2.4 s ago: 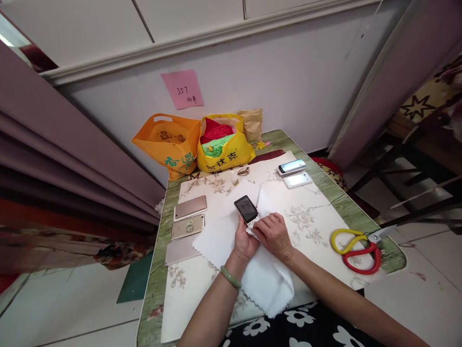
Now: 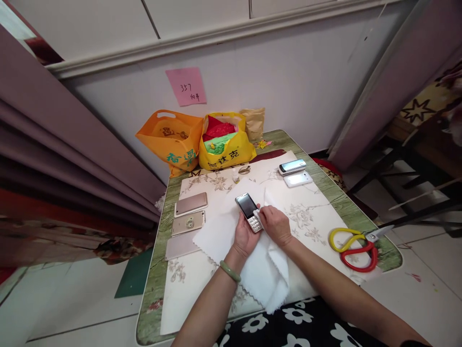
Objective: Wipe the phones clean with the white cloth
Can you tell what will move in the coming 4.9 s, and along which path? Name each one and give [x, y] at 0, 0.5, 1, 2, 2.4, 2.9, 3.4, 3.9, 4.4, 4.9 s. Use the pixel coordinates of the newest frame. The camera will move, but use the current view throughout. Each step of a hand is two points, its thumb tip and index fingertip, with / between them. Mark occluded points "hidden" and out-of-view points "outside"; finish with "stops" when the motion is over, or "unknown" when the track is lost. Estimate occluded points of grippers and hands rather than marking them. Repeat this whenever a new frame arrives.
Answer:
gold keypad phone: [250, 213] [249, 213] [250, 213] [249, 213] [254, 216] [258, 222] [255, 217] [258, 219] [260, 221] [264, 217]
left hand: [243, 211]/[256, 205] [243, 211]/[255, 206] [245, 210]/[257, 205] [244, 210]/[254, 206] [247, 210]/[259, 209] [251, 211]/[260, 209] [255, 215]/[259, 217] [256, 215]/[260, 209] [257, 216]/[261, 210] [261, 220]/[259, 209]
right hand: [259, 213]/[262, 218] [263, 211]/[263, 214] [259, 212]/[262, 215] [257, 207]/[261, 211] [269, 203]/[271, 205] [258, 201]/[260, 204] [251, 219]/[253, 220] [256, 213]/[259, 215] [259, 212]/[263, 215] [263, 231]/[267, 236]

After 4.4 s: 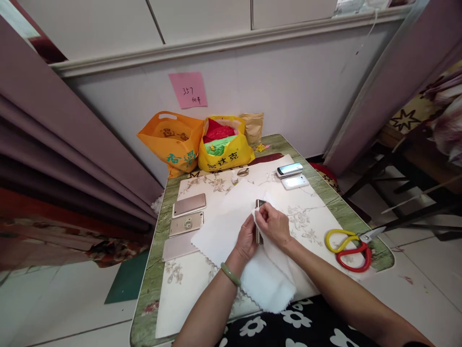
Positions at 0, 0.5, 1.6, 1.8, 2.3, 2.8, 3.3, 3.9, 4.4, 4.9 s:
gold keypad phone: [259, 222] [263, 218] [265, 219] [267, 223] [263, 225] [256, 224] [251, 222] [252, 228] [254, 227] [256, 228]
left hand: [256, 216]/[260, 210] [260, 220]/[258, 209] [264, 224]/[261, 209] [264, 224]/[261, 210] [261, 223]/[260, 211] [248, 214]/[261, 215] [247, 214]/[258, 217] [249, 216]/[255, 224] [252, 214]/[257, 226] [255, 217]/[261, 227]
right hand: [258, 212]/[262, 216] [262, 231]/[266, 236] [269, 235]/[274, 240] [265, 213]/[271, 217] [263, 199]/[263, 203] [272, 196]/[271, 201] [256, 223]/[258, 224] [256, 211]/[258, 214] [257, 203]/[260, 206] [258, 204]/[261, 208]

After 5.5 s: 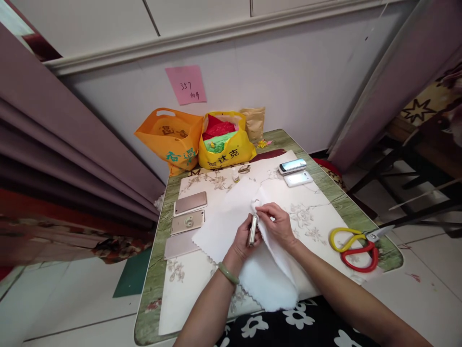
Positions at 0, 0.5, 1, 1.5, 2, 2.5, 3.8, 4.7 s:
left hand: [252, 214]/[256, 225] [253, 214]/[256, 226] [254, 213]/[260, 223] [257, 217]/[264, 226] [254, 214]/[259, 225] [255, 215]/[257, 227] [263, 233]/[253, 209] [263, 239]/[253, 217]
right hand: [260, 213]/[256, 210] [259, 209]/[257, 209] [258, 227]/[255, 227] [264, 204]/[262, 207] [260, 205]/[259, 204] [258, 212]/[256, 212] [279, 202]/[278, 205] [271, 213]/[272, 210]

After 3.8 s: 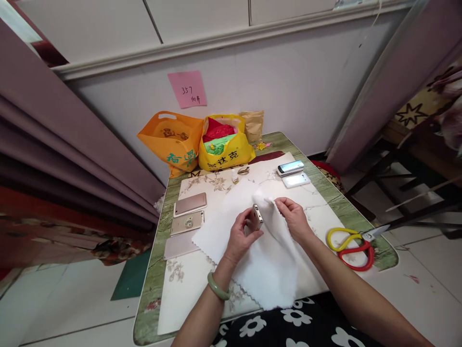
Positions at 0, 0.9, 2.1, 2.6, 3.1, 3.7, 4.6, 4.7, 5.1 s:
gold keypad phone: [256, 217] [256, 225] [255, 228] [254, 230] [251, 232] [256, 227] [247, 235] [246, 236] [248, 233]
left hand: [262, 232]/[252, 209] [261, 238]/[252, 217] [261, 240]/[252, 218] stops
right hand: [277, 202]/[276, 205] [269, 212]/[270, 210] [255, 215]/[253, 212] [253, 218]/[251, 210] [252, 224]/[251, 211] [254, 204]/[255, 213] [257, 219]/[260, 203] [254, 223]/[256, 208] [253, 215]/[248, 211]

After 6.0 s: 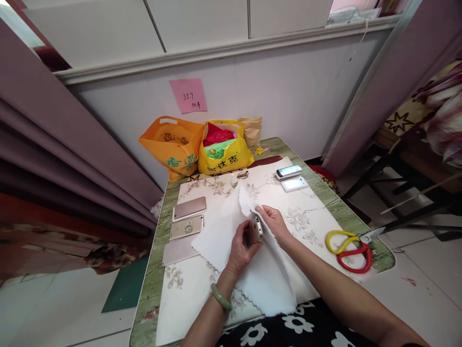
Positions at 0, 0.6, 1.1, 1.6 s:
white cloth: [256, 254] [261, 245] [258, 245] [258, 248]
right hand: [257, 207]/[258, 218] [297, 197]/[281, 205] [299, 222]/[303, 227] [292, 253]/[295, 253]

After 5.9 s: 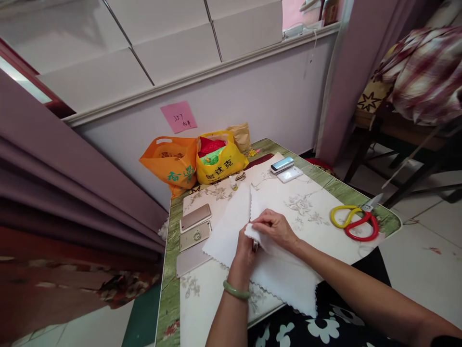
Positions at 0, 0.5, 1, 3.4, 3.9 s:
gold keypad phone: hidden [256, 233] [255, 236] [248, 230] [248, 228]
white cloth: [266, 251] [265, 248] [266, 251] [267, 244] [270, 242]
right hand: [254, 225]/[252, 224] [255, 209]/[255, 209] [254, 214]/[254, 214] [288, 194]/[283, 199] [309, 187]/[298, 193]

